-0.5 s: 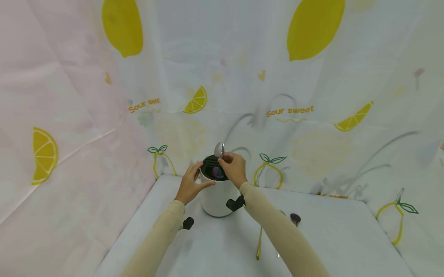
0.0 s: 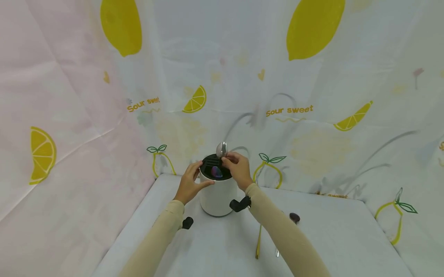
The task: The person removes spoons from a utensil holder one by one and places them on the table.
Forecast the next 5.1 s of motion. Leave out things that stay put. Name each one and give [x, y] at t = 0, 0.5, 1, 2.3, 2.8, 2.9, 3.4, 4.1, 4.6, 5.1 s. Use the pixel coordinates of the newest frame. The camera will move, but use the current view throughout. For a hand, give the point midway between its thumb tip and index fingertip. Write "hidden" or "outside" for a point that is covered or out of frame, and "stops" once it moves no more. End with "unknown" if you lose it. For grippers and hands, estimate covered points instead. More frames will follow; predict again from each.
silver spoon with black patterned handle: [222, 152] [230, 147] [234, 144] [268, 153] [290, 164] [294, 168] [309, 186] [316, 211] [317, 224] [318, 231]
right hand: [218, 157] [225, 151] [231, 142] [269, 142] [292, 149] [297, 152] [310, 169] [315, 194] [317, 207] [316, 215]

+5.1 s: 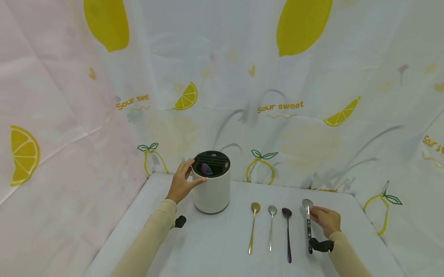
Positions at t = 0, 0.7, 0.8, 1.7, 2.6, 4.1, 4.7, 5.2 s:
right hand: [308, 210] [307, 215] [306, 215] [306, 218] [313, 219] [253, 173] [225, 167] [210, 168]

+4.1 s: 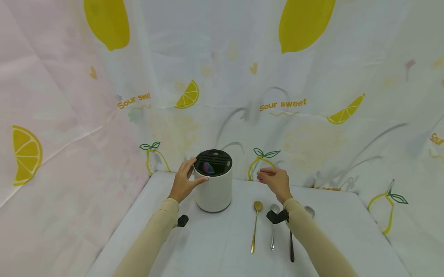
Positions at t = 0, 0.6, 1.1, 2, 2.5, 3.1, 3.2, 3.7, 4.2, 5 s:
iridescent purple spoon with ornate handle: [209, 167] [209, 167] [209, 167] [207, 167] [208, 165] [215, 158] [217, 156] [225, 152] [237, 146] [266, 155]
right hand: [255, 172] [227, 166] [211, 167] [206, 168] [207, 167] [214, 155] [216, 153] [229, 138] [247, 129] [275, 135]

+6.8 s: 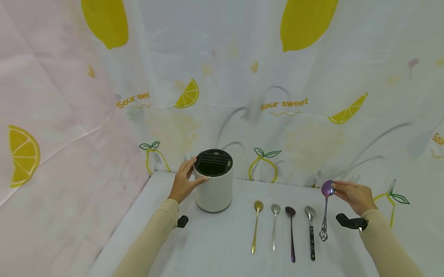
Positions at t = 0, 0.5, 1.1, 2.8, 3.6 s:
iridescent purple spoon with ornate handle: [325, 210] [331, 224] [335, 232] [331, 241] hidden
right hand: [330, 184] [334, 198] [336, 206] [331, 217] unknown

